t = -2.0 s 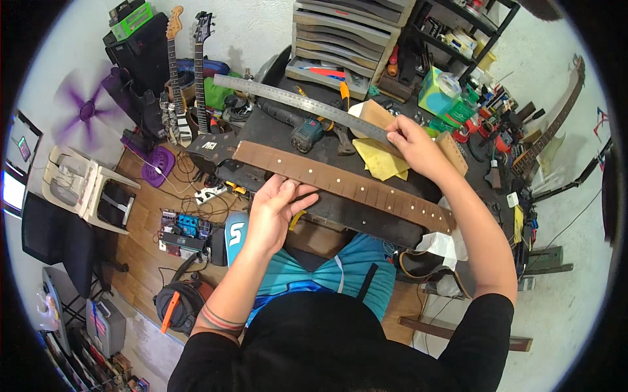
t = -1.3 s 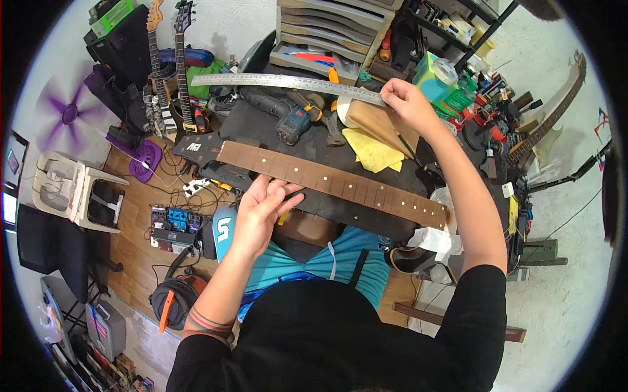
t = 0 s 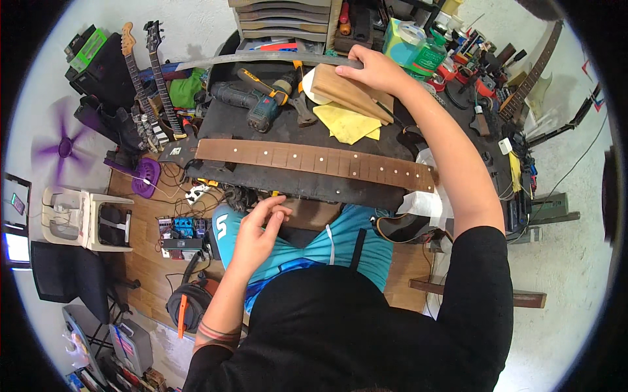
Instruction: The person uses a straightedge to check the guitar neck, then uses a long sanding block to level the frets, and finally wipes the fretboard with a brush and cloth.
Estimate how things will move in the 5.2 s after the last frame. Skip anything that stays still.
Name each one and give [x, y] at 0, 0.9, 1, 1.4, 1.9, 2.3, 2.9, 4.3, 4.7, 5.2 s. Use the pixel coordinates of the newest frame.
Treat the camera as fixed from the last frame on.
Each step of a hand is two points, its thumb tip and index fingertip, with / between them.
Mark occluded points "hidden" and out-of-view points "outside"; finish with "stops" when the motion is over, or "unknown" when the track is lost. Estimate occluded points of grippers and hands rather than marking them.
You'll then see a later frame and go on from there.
long steel ruler: [280, 57] [296, 60] [297, 60] [328, 65] stops
dark bristle brush: [480, 121] [480, 121] [480, 121] [480, 121] [480, 121] [480, 121] [480, 119] [367, 164] [406, 164] [453, 166]
left hand: [280, 213]/[283, 198] [287, 221]/[289, 208] [286, 222]/[287, 207] [270, 217]/[273, 208] [255, 216]/[259, 211] [254, 216]/[257, 210] [272, 217]/[274, 212] [213, 196]/[195, 178] [220, 193]/[210, 177] [225, 191]/[220, 176]
right hand: [338, 68]/[356, 65] [356, 73]/[360, 68] [364, 75]/[364, 64] [394, 95]/[392, 83] [473, 99]/[467, 92] [494, 133]/[496, 133] [478, 119]/[489, 110] [386, 149]/[391, 143] [240, 127]/[246, 118] [457, 157]/[460, 153]

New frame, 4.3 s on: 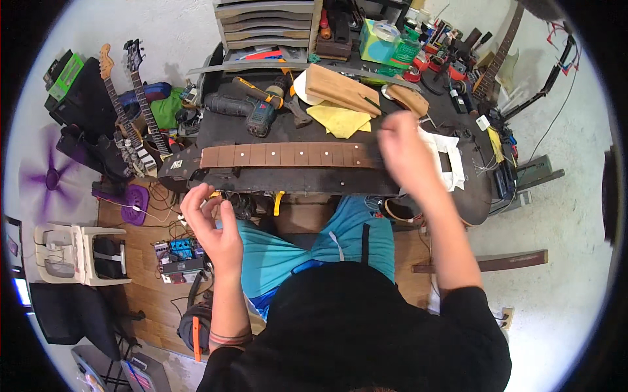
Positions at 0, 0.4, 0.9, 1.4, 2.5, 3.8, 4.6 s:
dark bristle brush: [379, 147] [409, 144] [444, 141] hidden [254, 166] [188, 187] [227, 193]
left hand: [224, 201]/[205, 185] [232, 197]/[221, 181] [236, 195]/[229, 180] [248, 197]/[244, 183] [256, 165]/[243, 147] [198, 179]/[183, 166] [231, 209]/[210, 191]
right hand: [386, 136]/[389, 132] [250, 128]/[255, 119] [448, 136]/[450, 133] [452, 148]/[454, 144] [360, 244]/[356, 240] [366, 236]/[365, 233] [365, 234]/[365, 234]

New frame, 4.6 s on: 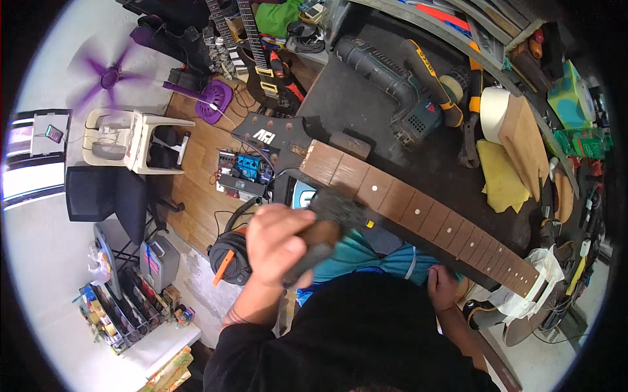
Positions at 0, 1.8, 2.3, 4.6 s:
long reddish-brown sanding beam: [494, 359] [494, 359] [494, 359] [512, 374]
left hand: [320, 256]/[300, 239] [552, 184]/[573, 173] [463, 259]/[488, 230] [405, 390]/outside

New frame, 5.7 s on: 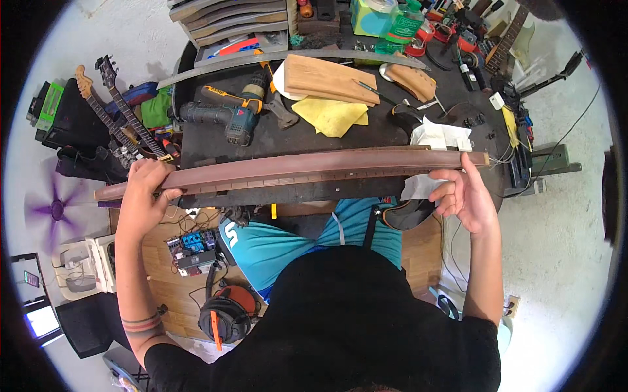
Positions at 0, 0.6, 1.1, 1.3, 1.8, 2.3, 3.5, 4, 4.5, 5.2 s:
long reddish-brown sanding beam: [299, 165] [294, 168] [289, 170] [277, 172] [291, 167] [287, 170] [290, 178] [272, 196] [284, 182] [268, 180]
left hand: [179, 194]/[171, 170] [189, 199]/[176, 166] [229, 191]/[202, 170] [221, 193]/[190, 175] [249, 189]/[214, 170] [258, 185]/[220, 167] [256, 189]/[220, 170] [229, 201]/[194, 186] [244, 189]/[207, 174] [227, 189]/[189, 174]
right hand: [470, 152]/[434, 177] [495, 149]/[492, 145] [469, 147]/[466, 141] [462, 152]/[457, 151] [478, 145]/[476, 147] [482, 147]/[482, 150] [482, 149]/[483, 152] [471, 161]/[473, 166] [477, 150]/[479, 153] [466, 149]/[467, 153]

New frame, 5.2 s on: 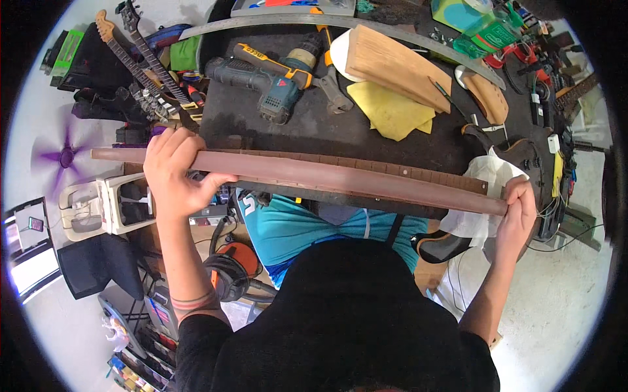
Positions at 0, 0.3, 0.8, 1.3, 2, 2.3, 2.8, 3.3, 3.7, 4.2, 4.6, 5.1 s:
long reddish-brown sanding beam: [304, 173] [318, 170] [350, 172] [321, 160] [317, 161] [306, 175] [332, 166] [299, 163] [298, 164] [318, 155] [318, 159] [315, 169]
left hand: [253, 176]/[208, 151] [269, 177]/[225, 150] [264, 181]/[216, 143] [258, 171]/[206, 146] [257, 176]/[205, 146] [234, 183]/[186, 158] [254, 171]/[205, 144] [220, 165]/[177, 140] [216, 164]/[176, 141] [244, 169]/[198, 140] [247, 172]/[201, 145] [252, 177]/[205, 148]
right hand: [518, 194]/[517, 200] [524, 195]/[524, 200] [538, 189]/[541, 197] [537, 198]/[540, 204] [540, 197]/[541, 201] [531, 199]/[533, 207] [539, 195]/[540, 200] [529, 192]/[531, 198] [528, 192]/[529, 198] [537, 193]/[538, 200] [537, 196]/[538, 202] [539, 201]/[539, 207]

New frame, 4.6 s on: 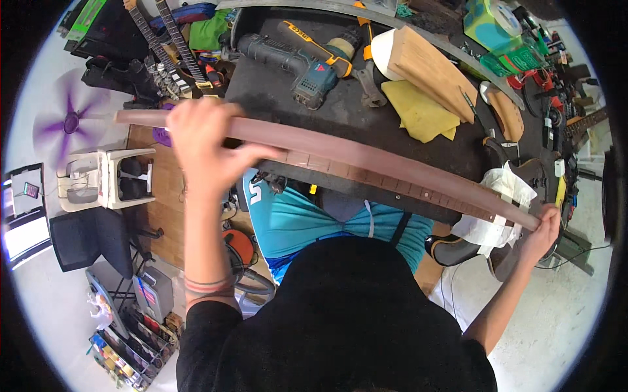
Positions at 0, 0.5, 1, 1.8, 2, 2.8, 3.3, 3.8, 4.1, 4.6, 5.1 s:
long reddish-brown sanding beam: [343, 150] [339, 160] [315, 171] [327, 160] [349, 145] [370, 152] [336, 143] [354, 133] [343, 130] [343, 129] [324, 139]
left hand: [270, 153]/[225, 119] [275, 160]/[229, 122] [241, 160]/[198, 128] [248, 155]/[203, 121] [271, 144]/[224, 110] [242, 140]/[200, 106] [249, 140]/[207, 110] [287, 138]/[242, 103] [273, 138]/[230, 104] [275, 139]/[230, 103] [237, 140]/[196, 108]
right hand: [541, 214]/[541, 220] [543, 219]/[542, 225] [533, 219]/[532, 227] [534, 210]/[535, 218] [541, 205]/[543, 212] [534, 202]/[535, 209] [537, 202]/[537, 209] [547, 207]/[548, 211] [543, 205]/[545, 211] [544, 202]/[544, 209] [535, 196]/[535, 207]

